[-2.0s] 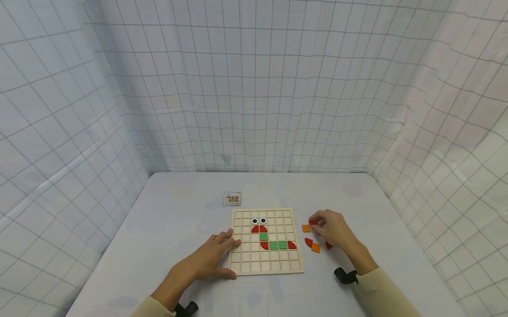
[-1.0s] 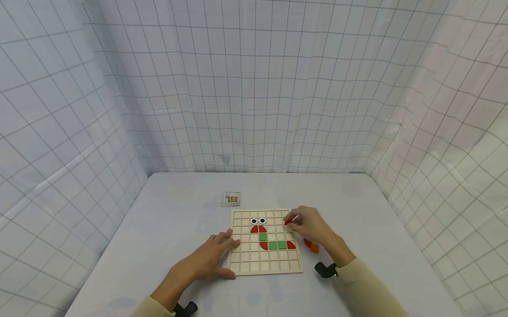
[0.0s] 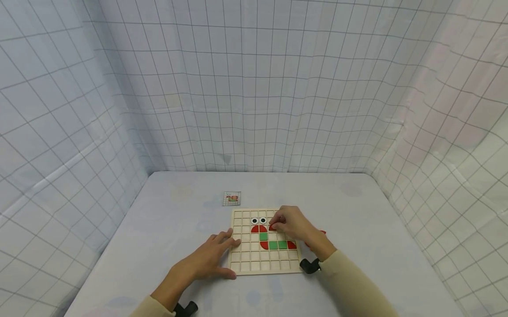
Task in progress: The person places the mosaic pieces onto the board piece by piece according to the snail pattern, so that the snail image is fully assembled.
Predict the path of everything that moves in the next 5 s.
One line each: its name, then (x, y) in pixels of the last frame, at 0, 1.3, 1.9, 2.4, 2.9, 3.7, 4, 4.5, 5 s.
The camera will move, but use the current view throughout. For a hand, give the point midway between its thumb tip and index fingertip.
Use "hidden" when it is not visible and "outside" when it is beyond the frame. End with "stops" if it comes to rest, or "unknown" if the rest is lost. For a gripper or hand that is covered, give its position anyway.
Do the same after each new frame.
right hand: (263, 226) (264, 228) (266, 227) (282, 227) (296, 238) (299, 243) (300, 243) (299, 243) (294, 240)

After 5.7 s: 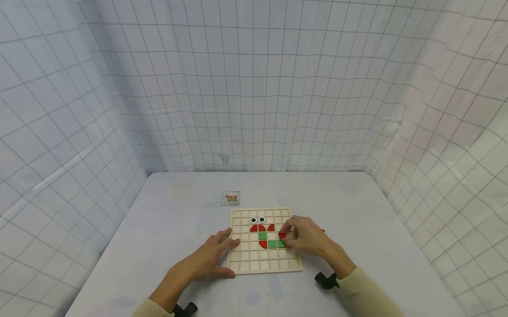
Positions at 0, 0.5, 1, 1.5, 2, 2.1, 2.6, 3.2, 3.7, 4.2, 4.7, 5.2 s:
red quarter-circle tile: (283, 235) (273, 236) stops
right hand: (275, 238) (266, 239) (264, 240) (264, 239) (263, 238) (263, 238) (263, 238) (264, 237) (276, 235) (291, 231) (304, 229) (308, 233)

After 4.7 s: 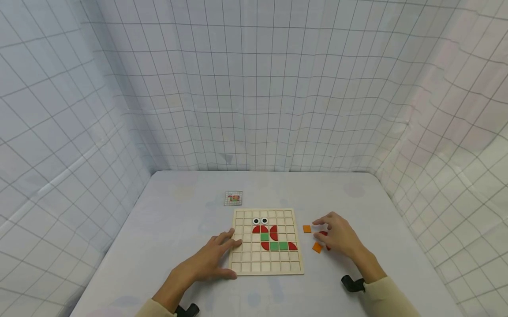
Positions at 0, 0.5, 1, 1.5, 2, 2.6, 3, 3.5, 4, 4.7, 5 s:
red quarter-circle tile: (323, 233) (322, 233) (322, 232) (321, 232) (318, 228) (311, 224) (303, 224) (289, 224) (287, 225) (290, 229) (290, 229)
right hand: (306, 231) (311, 235) (311, 235) (310, 235) (308, 230) (299, 226) (291, 227) (279, 227) (277, 225) (281, 226) (281, 227)

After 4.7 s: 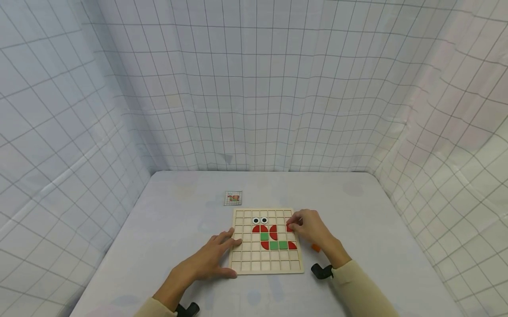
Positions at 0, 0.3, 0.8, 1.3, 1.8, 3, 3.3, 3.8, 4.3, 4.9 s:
red quarter-circle tile: hidden hidden hidden hidden hidden (328, 243) (328, 241) (324, 237) (319, 235) (307, 233)
right hand: (280, 225) (280, 227) (281, 228) (282, 228) (295, 229) (317, 246) (318, 244) (313, 240) (308, 238) (296, 236)

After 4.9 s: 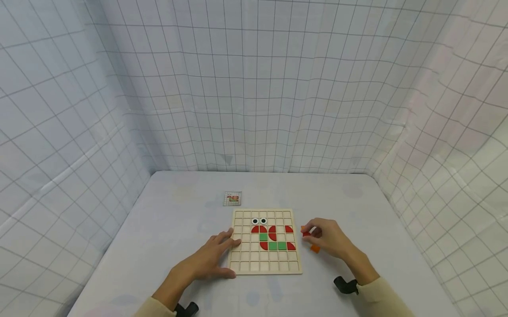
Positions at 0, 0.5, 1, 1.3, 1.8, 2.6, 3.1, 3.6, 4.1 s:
red quarter-circle tile: (306, 233) (298, 235) (293, 237) (292, 237) stops
right hand: (295, 237) (285, 240) (284, 241) (284, 240) (284, 237) (282, 237) (292, 228) (294, 231) (297, 231)

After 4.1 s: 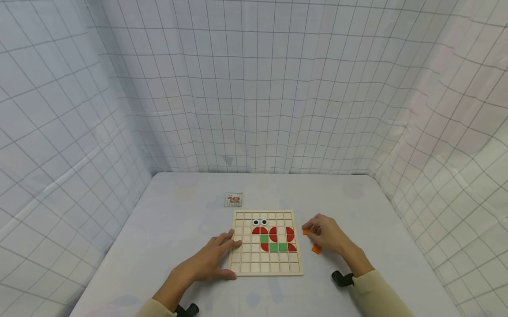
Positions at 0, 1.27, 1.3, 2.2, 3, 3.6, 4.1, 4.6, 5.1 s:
orange square tile: (306, 232) (292, 231) (291, 231) (283, 231) stops
right hand: (298, 232) (284, 231) (283, 231) (276, 232) (273, 231) (276, 230) (288, 232) (300, 243) (305, 251)

